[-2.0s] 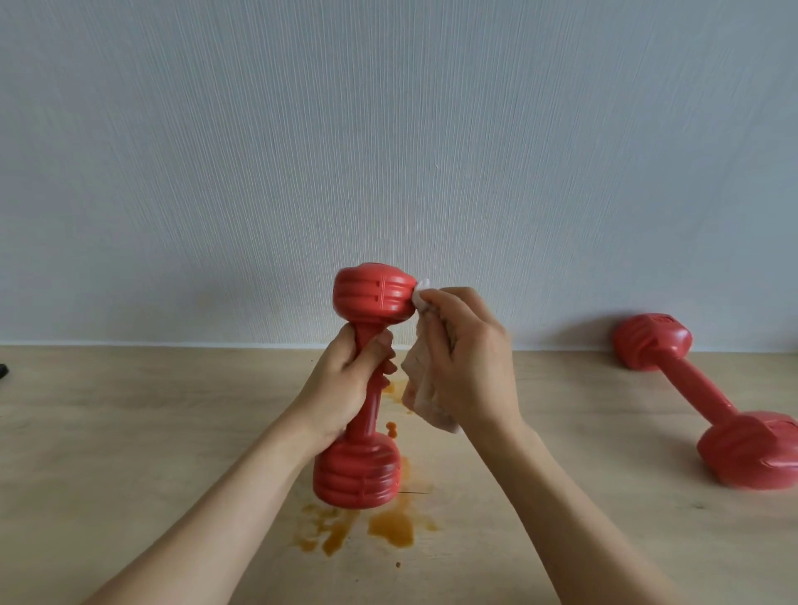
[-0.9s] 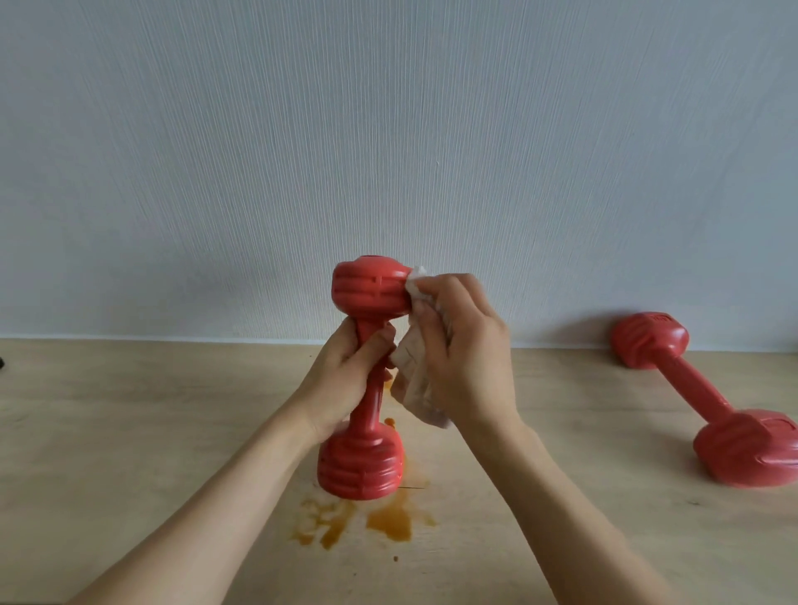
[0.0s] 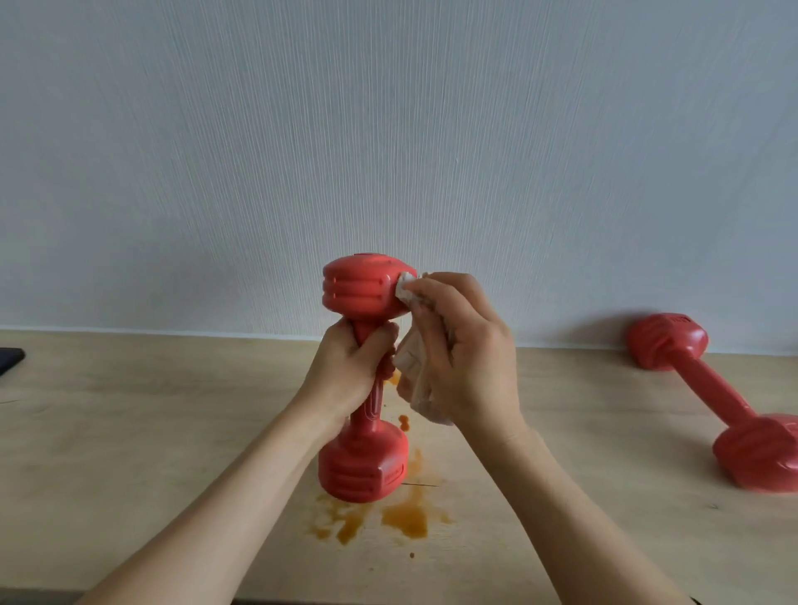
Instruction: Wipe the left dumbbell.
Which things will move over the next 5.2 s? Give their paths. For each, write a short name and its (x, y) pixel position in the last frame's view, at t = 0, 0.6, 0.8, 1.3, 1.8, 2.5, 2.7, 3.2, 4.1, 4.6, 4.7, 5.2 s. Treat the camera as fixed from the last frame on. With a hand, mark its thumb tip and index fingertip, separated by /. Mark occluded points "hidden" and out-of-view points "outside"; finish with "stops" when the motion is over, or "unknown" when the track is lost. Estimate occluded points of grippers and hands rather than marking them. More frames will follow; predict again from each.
red dumbbell: (367, 378) (380, 381) (373, 375) (371, 378) (384, 385) (366, 378) (364, 378) (365, 377) (364, 382) stops
small off-white towel: (416, 357) (429, 331) (409, 326) (410, 328) (452, 351) (417, 348) (423, 352) (396, 340) (405, 350) (423, 351) (420, 353) (412, 367)
left hand: (391, 324)/(396, 340) (407, 331)/(412, 356) (403, 324)/(403, 347) (393, 325)/(397, 348) (434, 338)/(428, 354) (400, 324)/(392, 337) (397, 325)/(394, 341) (396, 320)/(393, 326) (393, 334)/(391, 354) (401, 338)/(405, 354) (402, 343)/(403, 358) (387, 336)/(392, 352)
right hand: (419, 296)/(405, 283) (440, 292)/(433, 253) (401, 334)/(387, 282) (398, 333)/(390, 285) (454, 296)/(437, 267) (411, 294)/(402, 280) (417, 295)/(408, 281) (391, 311)/(380, 298) (399, 296)/(398, 294) (423, 301)/(414, 295) (423, 299)/(410, 289) (409, 312)/(391, 305)

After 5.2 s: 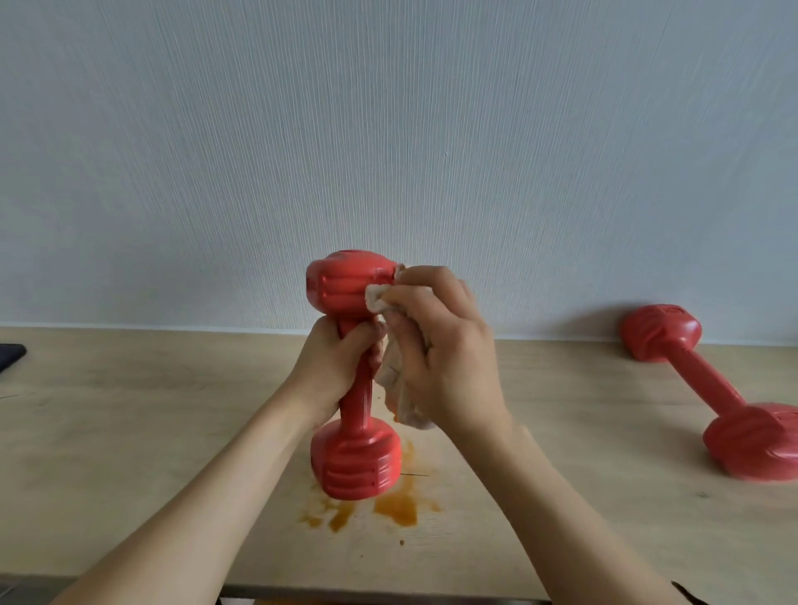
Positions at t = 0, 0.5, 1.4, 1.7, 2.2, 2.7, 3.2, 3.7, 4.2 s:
red dumbbell: (357, 375) (361, 376) (363, 374) (372, 375) (375, 372) (384, 376) (385, 373) (392, 377) (391, 371)
small off-white towel: (399, 358) (415, 355) (400, 311) (401, 307) (464, 291) (418, 320) (501, 326) (482, 315) (513, 352)
left hand: (378, 328)/(381, 344) (393, 330)/(389, 353) (395, 342)/(390, 353) (398, 335)/(396, 325) (406, 321)/(394, 326) (418, 342)/(409, 342) (424, 334)/(409, 326) (440, 348)/(427, 335) (435, 338)/(420, 320)
right hand: (395, 304)/(378, 297) (417, 299)/(409, 296) (366, 315)/(357, 248) (362, 295)/(366, 251) (431, 227)/(435, 232) (373, 243)/(403, 260) (482, 249)/(492, 289) (422, 246)/(431, 301) (493, 264)/(505, 306)

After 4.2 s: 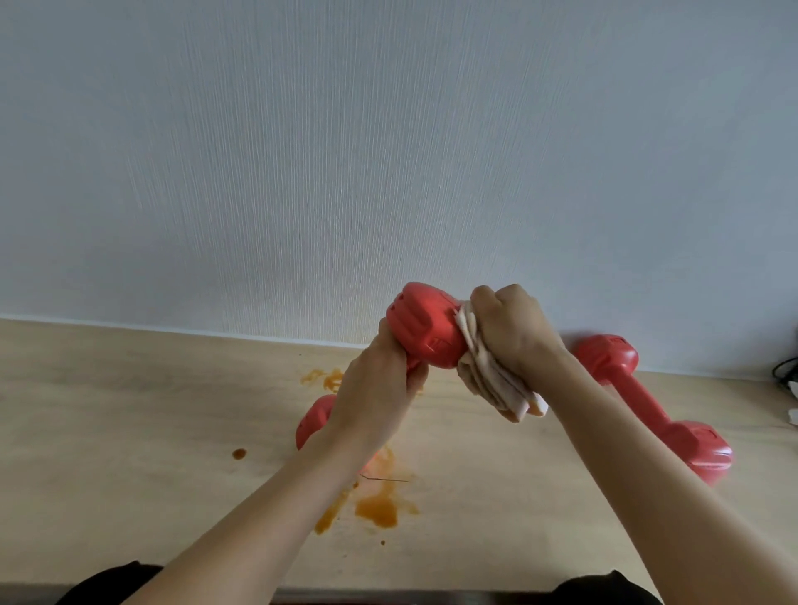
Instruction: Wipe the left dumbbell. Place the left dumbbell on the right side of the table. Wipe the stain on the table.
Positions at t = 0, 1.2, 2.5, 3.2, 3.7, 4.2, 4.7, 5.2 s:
red dumbbell: (380, 380) (393, 377) (301, 346) (411, 375) (556, 412) (577, 401) (581, 403) (584, 403)
small off-white towel: (493, 368) (468, 360) (416, 449) (509, 368) (627, 391) (651, 413) (655, 408) (441, 472)
left hand: (423, 352)/(410, 335) (423, 318)/(414, 349) (283, 302)/(284, 320) (403, 309)/(401, 336) (573, 370)/(571, 381) (589, 397)/(583, 403) (598, 388)/(559, 384) (399, 386)/(402, 397)
right hand: (479, 290)/(488, 327) (473, 311)/(466, 321) (411, 375)/(392, 396) (544, 314)/(500, 345) (643, 321)/(631, 348) (673, 345)/(665, 370) (674, 336)/(670, 368) (444, 427)/(432, 407)

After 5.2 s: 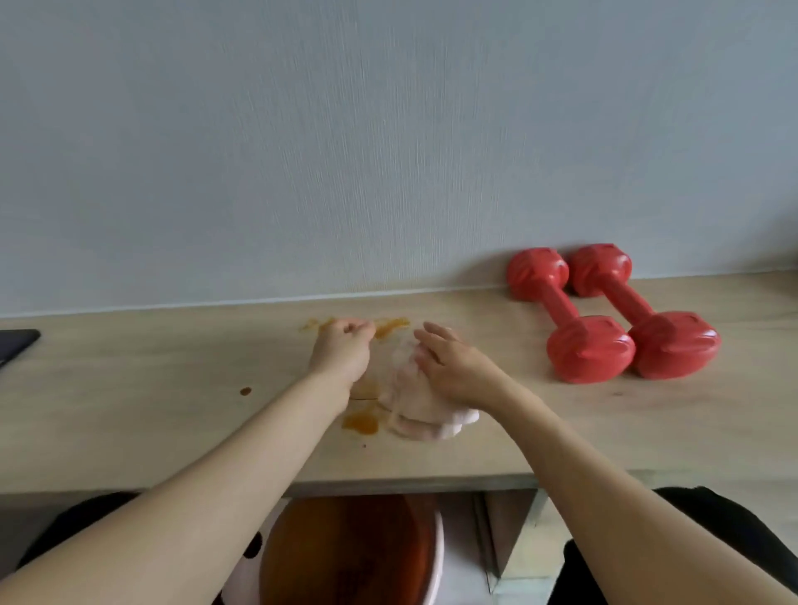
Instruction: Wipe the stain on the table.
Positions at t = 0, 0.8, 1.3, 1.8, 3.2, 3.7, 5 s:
small off-white towel: (421, 389) (376, 313) (307, 329) (328, 332) (260, 367) (393, 398) (195, 390)
left hand: (372, 318)/(378, 327) (423, 317)/(412, 287) (321, 327)/(309, 297) (357, 325)/(356, 297) (283, 361)/(277, 329) (417, 421)/(426, 372) (232, 393)/(220, 354)
right hand: (417, 348)/(411, 335) (448, 339)/(453, 330) (446, 342)/(453, 338) (447, 341)/(452, 337) (471, 345)/(471, 325) (483, 372)/(473, 356) (418, 384)/(404, 366)

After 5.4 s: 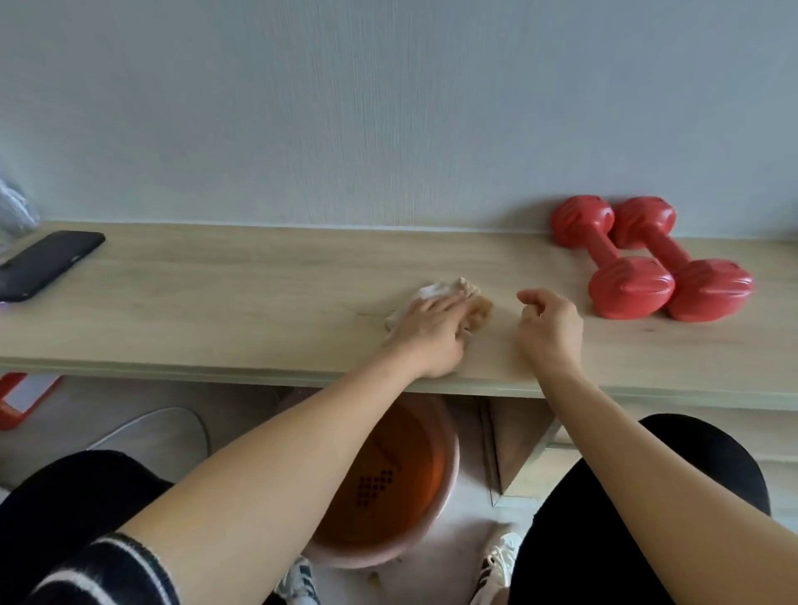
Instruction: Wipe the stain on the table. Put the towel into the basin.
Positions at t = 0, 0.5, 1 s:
small off-white towel: (441, 311) (452, 412) (372, 472)
left hand: (466, 321)/(476, 289) (460, 413)/(481, 415) (368, 449)/(386, 443)
right hand: (540, 308)/(521, 292) (518, 341)/(497, 327) (421, 436)/(406, 436)

